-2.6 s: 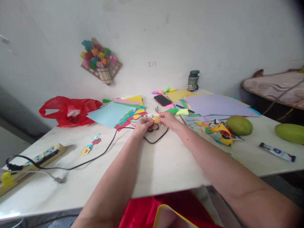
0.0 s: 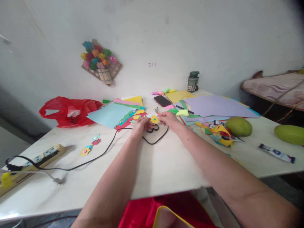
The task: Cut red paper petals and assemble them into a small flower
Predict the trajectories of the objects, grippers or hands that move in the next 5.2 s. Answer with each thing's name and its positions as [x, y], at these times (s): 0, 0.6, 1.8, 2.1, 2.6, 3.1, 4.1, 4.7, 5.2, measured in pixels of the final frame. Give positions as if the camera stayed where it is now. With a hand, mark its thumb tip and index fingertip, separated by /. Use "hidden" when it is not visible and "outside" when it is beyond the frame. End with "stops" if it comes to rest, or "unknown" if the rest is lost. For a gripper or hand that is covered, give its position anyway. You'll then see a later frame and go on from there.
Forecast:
right hand: [157, 118]/[157, 118] [156, 115]/[156, 116] [153, 119]/[156, 121] [151, 121]/[157, 123] [152, 121]/[157, 123] [151, 119]/[156, 122] stops

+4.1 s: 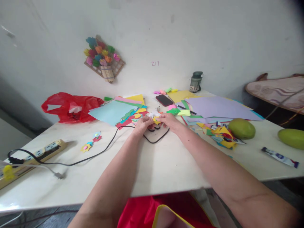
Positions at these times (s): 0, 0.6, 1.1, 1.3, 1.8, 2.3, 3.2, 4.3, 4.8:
left hand: [155, 121]/[153, 123] [155, 121]/[153, 123] [154, 119]/[151, 121] [154, 120]/[151, 121] [155, 120]/[152, 122] [154, 119]/[152, 121] [149, 113]/[145, 122] [154, 115]/[150, 121] [154, 115]/[150, 121]

